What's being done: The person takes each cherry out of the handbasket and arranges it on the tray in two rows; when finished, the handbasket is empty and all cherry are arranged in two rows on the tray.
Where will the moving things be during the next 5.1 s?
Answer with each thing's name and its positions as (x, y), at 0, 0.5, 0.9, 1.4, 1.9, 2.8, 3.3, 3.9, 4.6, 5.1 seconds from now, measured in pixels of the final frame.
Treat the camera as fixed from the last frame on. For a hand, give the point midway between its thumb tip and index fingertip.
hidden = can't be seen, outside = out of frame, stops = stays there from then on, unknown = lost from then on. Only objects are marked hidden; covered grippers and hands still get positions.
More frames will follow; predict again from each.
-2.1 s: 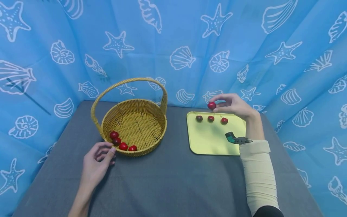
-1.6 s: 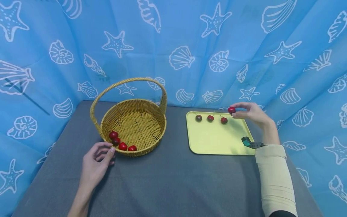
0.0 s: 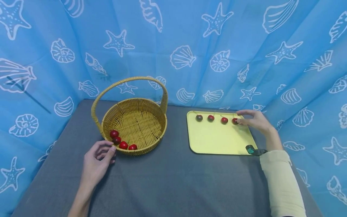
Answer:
red cherry: (114, 134) (114, 134) (114, 134) (114, 134) (114, 134) (114, 134) (114, 134) (114, 134) (117, 125) (131, 115)
right hand: (240, 117) (227, 108) (206, 110) (175, 115) (145, 115) (116, 118) (116, 129) (117, 134) (120, 126) (133, 115)

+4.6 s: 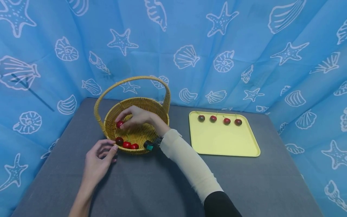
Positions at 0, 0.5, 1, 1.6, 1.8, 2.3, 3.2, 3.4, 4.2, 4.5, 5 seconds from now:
red cherry: (120, 124) (133, 114) (153, 116) (190, 111) (197, 114) (203, 126) (202, 130) stops
right hand: (122, 125) (135, 114) (156, 117) (192, 113) (199, 116) (206, 128) (208, 131) (209, 129) (187, 121) (172, 119) (144, 118)

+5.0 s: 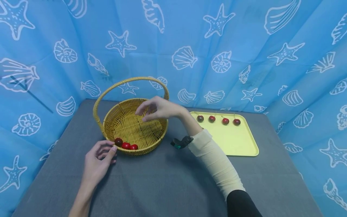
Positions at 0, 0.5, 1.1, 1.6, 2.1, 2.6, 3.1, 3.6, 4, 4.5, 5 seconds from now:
red cherry: (134, 147) (134, 147) (134, 147) (134, 146) (139, 136) (154, 128) (182, 121) (209, 121) (213, 127) (212, 130) (212, 131)
right hand: (143, 118) (126, 121) (133, 142) (136, 149) (140, 139) (155, 130) (185, 123) (211, 124) (215, 129) (214, 133) (217, 131)

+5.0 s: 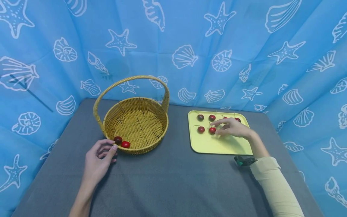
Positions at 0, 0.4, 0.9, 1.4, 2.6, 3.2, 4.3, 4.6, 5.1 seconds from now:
dark red cherry: (118, 140) (118, 140) (118, 140) (118, 140) (118, 140) (118, 140) (122, 135) (132, 128) (153, 121)
right hand: (217, 130) (214, 126) (197, 123) (172, 118) (121, 115) (120, 136) (125, 135) (134, 128) (156, 121)

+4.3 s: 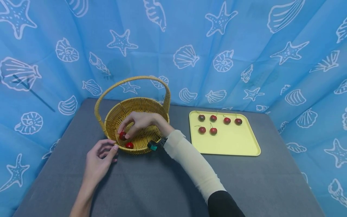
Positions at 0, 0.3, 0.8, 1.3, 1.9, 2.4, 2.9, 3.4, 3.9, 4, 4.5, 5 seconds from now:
dark red cherry: (123, 136) (133, 129) (154, 121) (185, 117) (214, 121) (225, 126) (228, 131) stops
right hand: (126, 135) (135, 129) (157, 121) (188, 118) (216, 123) (228, 128) (230, 131) stops

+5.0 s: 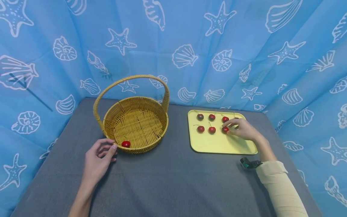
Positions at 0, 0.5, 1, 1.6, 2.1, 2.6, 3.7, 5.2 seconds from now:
right hand: (229, 130) (228, 131) (227, 131) (230, 132) (230, 133) (229, 131) (203, 120) (121, 123)

